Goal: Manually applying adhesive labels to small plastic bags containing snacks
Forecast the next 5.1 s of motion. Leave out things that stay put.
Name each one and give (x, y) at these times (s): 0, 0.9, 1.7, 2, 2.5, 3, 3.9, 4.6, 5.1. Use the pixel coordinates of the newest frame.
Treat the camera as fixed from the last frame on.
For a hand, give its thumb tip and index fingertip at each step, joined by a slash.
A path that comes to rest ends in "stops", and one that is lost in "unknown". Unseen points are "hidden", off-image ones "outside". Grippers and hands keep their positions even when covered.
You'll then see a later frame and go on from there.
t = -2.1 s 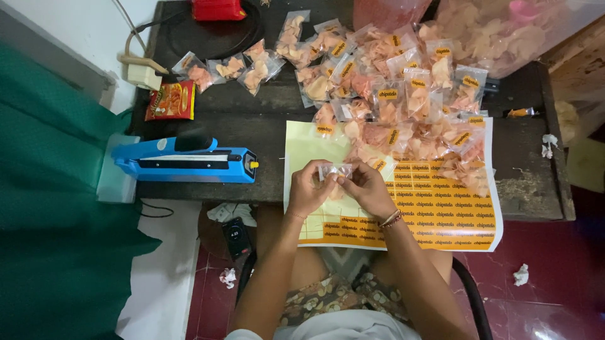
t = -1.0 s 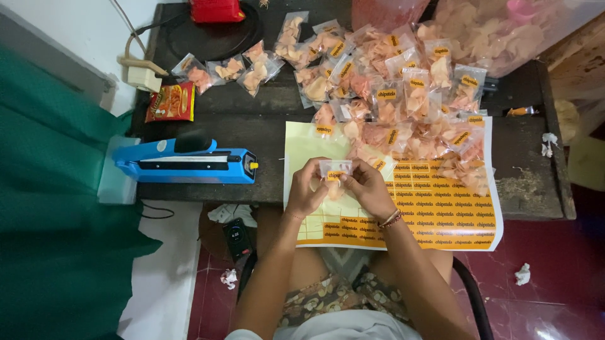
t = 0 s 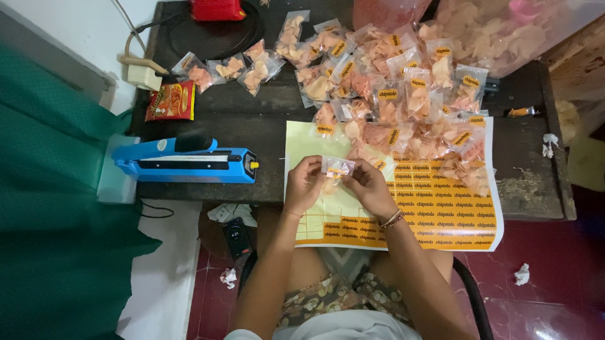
left hand: (325, 173)/(325, 160) (325, 168)/(326, 162) (330, 167)/(331, 169) (326, 165)/(331, 170) (327, 165)/(331, 172) (329, 167)/(331, 173) (333, 171)/(333, 177) (329, 173)/(327, 163) (334, 177)/(330, 164)

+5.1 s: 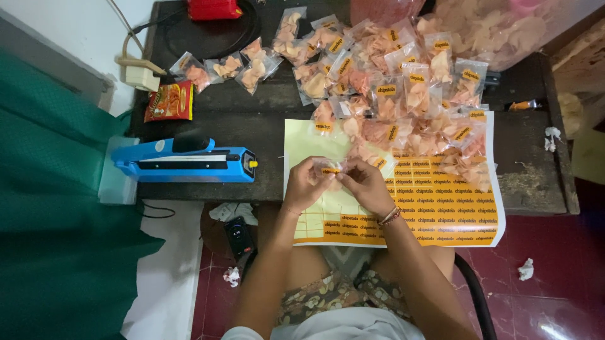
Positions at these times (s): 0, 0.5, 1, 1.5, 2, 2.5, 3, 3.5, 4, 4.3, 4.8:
small clear snack bag: (330, 175) (330, 176) (330, 176) (330, 176) (330, 176) (328, 176) (326, 172) (332, 169) (319, 147) (301, 147) (311, 88)
left hand: (333, 174)/(330, 162) (333, 172)/(329, 166) (335, 174)/(331, 166) (334, 172)/(330, 166) (332, 173)/(329, 166) (328, 169)/(328, 165) (319, 168)/(325, 152) (348, 181)/(328, 163) (317, 158)/(316, 153) (301, 147)/(299, 141) (315, 97)/(307, 92)

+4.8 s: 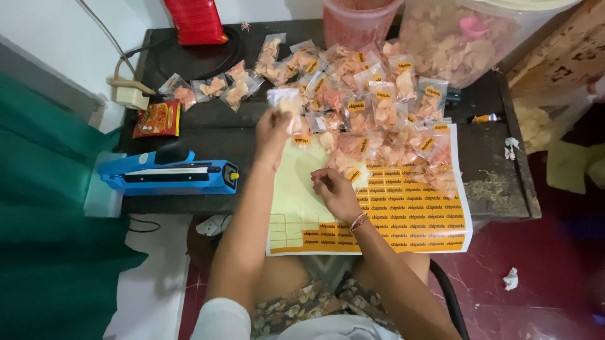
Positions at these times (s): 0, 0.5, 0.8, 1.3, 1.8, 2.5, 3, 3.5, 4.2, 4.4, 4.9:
small clear snack bag: (285, 105) (336, 83) stops
small clear snack bag: (238, 92) (238, 92) (238, 92) (238, 92) (239, 95) (269, 157) (270, 162) (272, 164) (277, 169) (285, 170) (312, 170)
labeled clear snack bag: (348, 169) (348, 169) (348, 169) (348, 169) (348, 169) (348, 169) (349, 166) (330, 136) (327, 142) stops
left hand: (290, 114)/(283, 109) (332, 77)/(317, 37) (313, 124)/(311, 121) (259, 108)/(252, 102) (247, 107)/(234, 95) (273, 167)/(279, 167) (270, 168)/(275, 161) (271, 171)/(282, 170) (277, 172)/(282, 170) (296, 173)/(293, 176) (321, 179)/(305, 167)
right hand: (318, 181)/(312, 176) (318, 181)/(313, 179) (317, 183)/(311, 178) (319, 183)/(313, 178) (319, 183)/(313, 180) (320, 187)/(316, 185) (350, 193)/(350, 174) (339, 137)/(340, 134) (327, 237)/(327, 204) (333, 235)/(325, 207) (332, 230)/(324, 207)

